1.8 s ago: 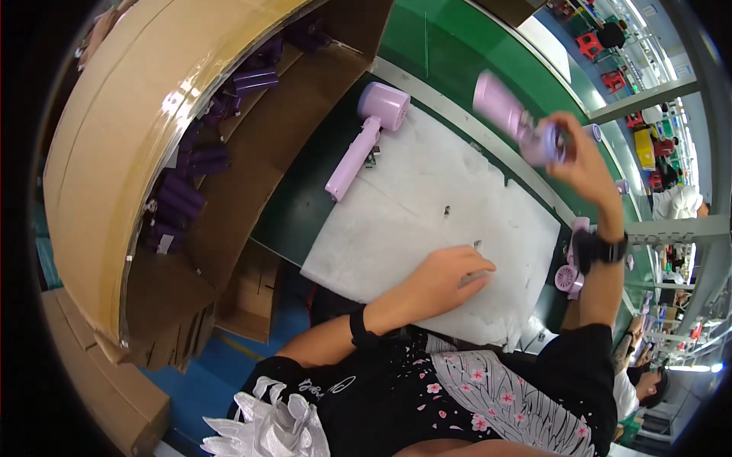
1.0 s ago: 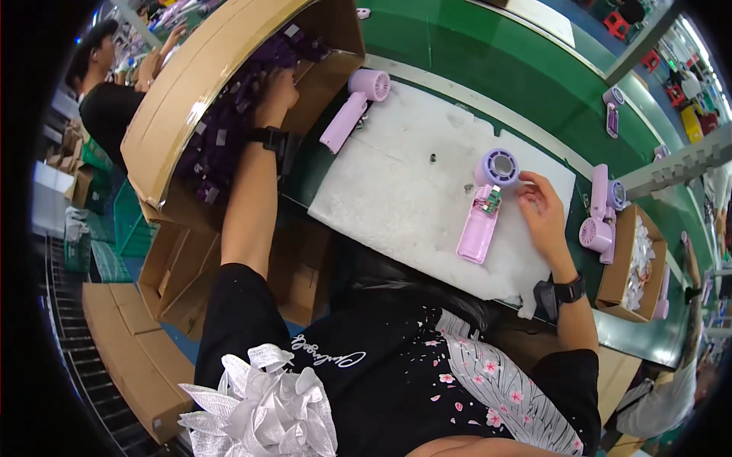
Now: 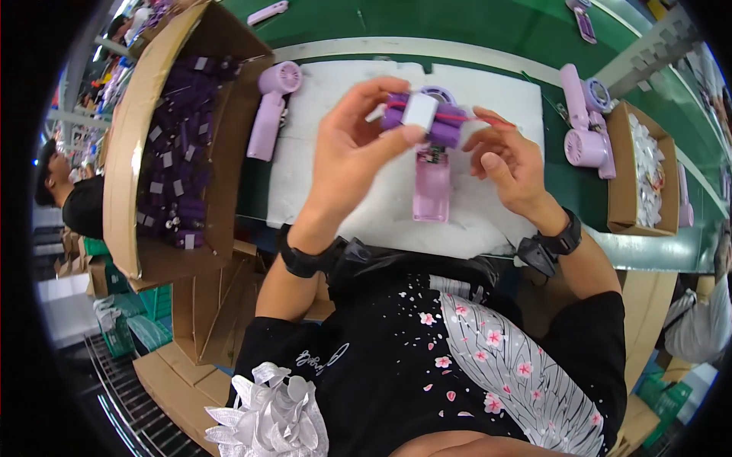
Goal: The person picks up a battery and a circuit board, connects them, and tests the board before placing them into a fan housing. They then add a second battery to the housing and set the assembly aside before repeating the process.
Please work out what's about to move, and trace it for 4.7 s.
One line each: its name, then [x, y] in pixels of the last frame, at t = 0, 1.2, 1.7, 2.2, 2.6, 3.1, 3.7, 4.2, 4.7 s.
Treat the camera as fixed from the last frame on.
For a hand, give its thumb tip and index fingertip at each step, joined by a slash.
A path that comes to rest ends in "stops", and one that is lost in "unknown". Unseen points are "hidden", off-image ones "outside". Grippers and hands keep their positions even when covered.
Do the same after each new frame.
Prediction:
lilac handheld fan housing: [433, 160] [433, 160] [433, 160] [433, 160] [433, 160] [433, 160] [440, 152] [442, 153] [447, 153]
purple battery pack: [423, 119] [502, 129] [483, 165] [480, 162] [481, 163] [486, 151] [488, 162] stops
left hand: [409, 121]/[396, 78] [424, 172]/[423, 138] [430, 168]/[432, 145] [430, 167]/[426, 155] [437, 167]/[428, 162] [440, 168]/[434, 166] [444, 172]/[439, 149] [447, 173]/[443, 147] [449, 175]/[446, 149]
right hand: [483, 149]/[472, 123] [533, 97]/[519, 98] [459, 161]/[449, 135] [455, 161]/[447, 144] [453, 162]/[453, 146] [458, 154]/[460, 138] [459, 161]/[459, 146] [462, 160]/[460, 144] [467, 160]/[463, 144]

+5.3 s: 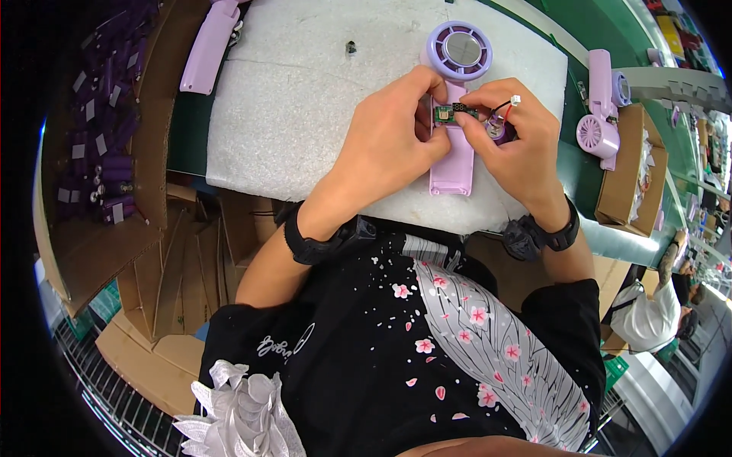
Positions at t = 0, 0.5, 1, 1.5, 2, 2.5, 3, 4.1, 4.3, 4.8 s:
purple battery pack: [499, 129] [497, 126] [500, 128] [506, 128] [507, 133] [506, 118] hidden hidden [509, 123] [504, 151]
small green circuit board: [450, 113] [449, 112] [450, 113] [455, 117] [456, 118] [463, 119] [451, 110] [448, 110] [450, 109] [460, 110]
left hand: [440, 131]/[437, 101] [439, 131]/[436, 102] [440, 131]/[436, 101] [447, 139]/[444, 105] [450, 138]/[446, 103] [447, 123]/[464, 105] [438, 124]/[452, 96] [452, 120]/[456, 100] stops
right hand: [466, 115]/[464, 99] [463, 116]/[464, 98] [465, 117]/[466, 99] [472, 120]/[471, 102] [472, 124]/[473, 106] [475, 118]/[482, 104] [466, 109]/[478, 118] [474, 114]/[473, 110] [467, 115]/[469, 116] [476, 117]/[471, 122]

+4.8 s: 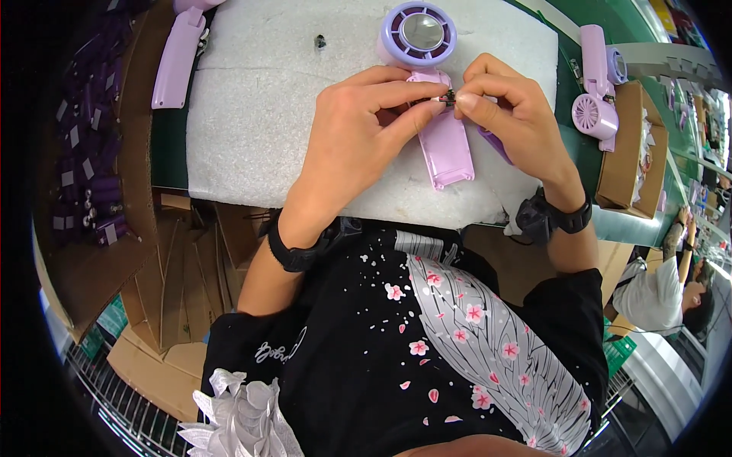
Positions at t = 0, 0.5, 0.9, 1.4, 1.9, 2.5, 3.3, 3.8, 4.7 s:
lilac handheld fan housing: [433, 97] [433, 97] [436, 97] [436, 97] [437, 96] [438, 96] [436, 99] [426, 98] [387, 89]
purple battery pack: [494, 139] [495, 127] [493, 130] [490, 132] [480, 139] [478, 138] [483, 122] [476, 120] [434, 118]
small green circuit board: [444, 98] [443, 97] [437, 102] [439, 102] [439, 103] [438, 101] [438, 103] [425, 104] [388, 91]
left hand: [431, 110]/[437, 87] [428, 104]/[437, 86] [423, 121]/[442, 86] [420, 125]/[440, 85] [420, 125]/[443, 85] [418, 118]/[439, 84] [422, 119]/[438, 89] [412, 119]/[431, 89] [372, 109]/[389, 79]
right hand: [461, 104]/[457, 110] [455, 116]/[455, 106] [453, 126]/[453, 117] [451, 127]/[450, 118] [449, 132]/[452, 127] [445, 125]/[449, 121] [446, 118]/[439, 78] [450, 117]/[449, 87] [452, 145]/[463, 140]

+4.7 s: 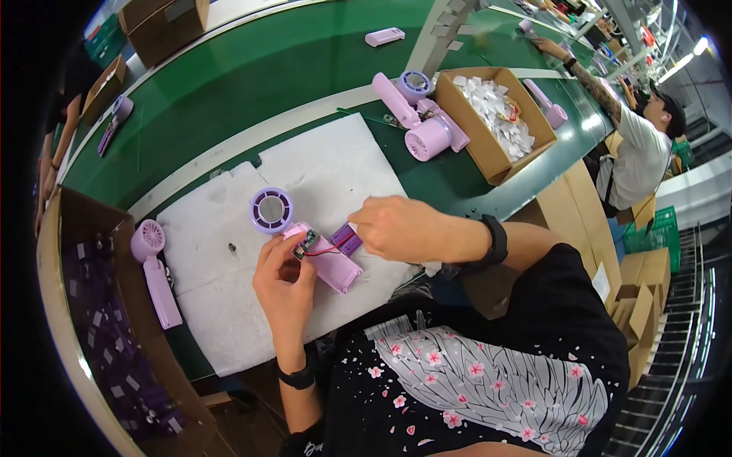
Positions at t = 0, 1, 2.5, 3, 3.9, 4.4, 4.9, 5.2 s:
lilac handheld fan housing: [305, 242] [310, 242] [317, 236] [317, 238] [313, 237] [322, 239] [312, 152] [303, 41]
purple battery pack: [348, 238] [361, 228] [357, 257] [352, 259] [348, 255] [359, 262] [334, 176] [316, 49]
small green circuit board: [307, 243] [311, 241] [325, 227] [327, 230] hidden hidden hidden hidden
left hand: [306, 261]/[301, 235] [311, 259]/[307, 233] [323, 245]/[316, 222] [319, 245]/[319, 221] [348, 259]/[322, 226] [351, 260]/[328, 226] [339, 249]/[308, 215] [233, 281]/[189, 276]
right hand: [373, 246]/[378, 237] [491, 109]/[489, 98] [387, 278]/[338, 236] [380, 277]/[344, 249] [364, 269]/[330, 238] [363, 256]/[344, 243] [338, 199]/[319, 154] [333, 193]/[329, 181]

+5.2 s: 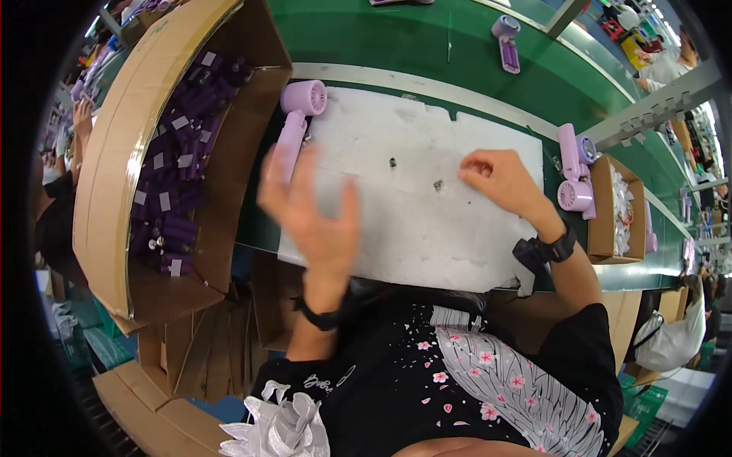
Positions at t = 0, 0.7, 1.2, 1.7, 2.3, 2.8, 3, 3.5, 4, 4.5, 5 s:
lilac handheld fan housing: [294, 128] [445, 164] [457, 197] stops
purple battery pack: hidden hidden hidden hidden [476, 168] [450, 215] [456, 213] [458, 215] [456, 226] [456, 225] [485, 190]
small green circuit board: hidden [416, 164] [432, 173] [432, 173] [422, 168] [419, 198] [425, 200] [426, 201] [425, 207] [424, 213] [413, 208]
left hand: [348, 181]/[316, 145] [437, 218]/[448, 204] [216, 130]/[194, 120] [237, 102]/[237, 97] [421, 175]/[426, 148] [412, 211]/[422, 195] [417, 214]/[424, 196] [425, 212]/[428, 194] [418, 217]/[433, 202] [415, 220]/[425, 207] [418, 216]/[417, 208]
right hand: [467, 175]/[469, 164] [459, 170]/[465, 131] [463, 172]/[472, 124] [467, 169]/[493, 124] [451, 174]/[464, 150] [443, 206]/[445, 193] [445, 207]/[445, 193] [448, 212]/[442, 184] [456, 223]/[441, 191] [444, 232]/[444, 198] [470, 189]/[468, 179]

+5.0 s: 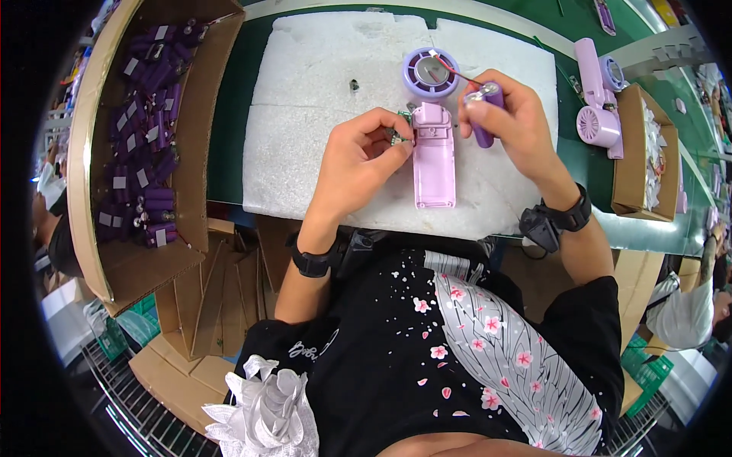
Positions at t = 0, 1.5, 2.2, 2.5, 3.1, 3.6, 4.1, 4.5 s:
purple battery pack: [485, 114] [484, 152] [486, 142] [483, 148] [480, 145] [488, 159] [470, 154] [465, 153]
small green circuit board: [399, 137] [406, 129] [413, 133] [411, 129] [439, 129] [458, 147] [443, 142] [440, 141]
left hand: [407, 147]/[405, 137] [410, 154]/[409, 113] [415, 160]/[412, 126] [412, 153]/[414, 121] [418, 147]/[428, 118] [438, 163]/[444, 142] [419, 158]/[427, 140] [415, 156]/[422, 138]
right hand: [465, 113]/[464, 102] [446, 151]/[445, 145] [449, 143]/[449, 138] [446, 144]/[449, 140] [445, 146]/[439, 115] [456, 155]/[453, 128] [444, 155]/[442, 131] [437, 152]/[438, 130]

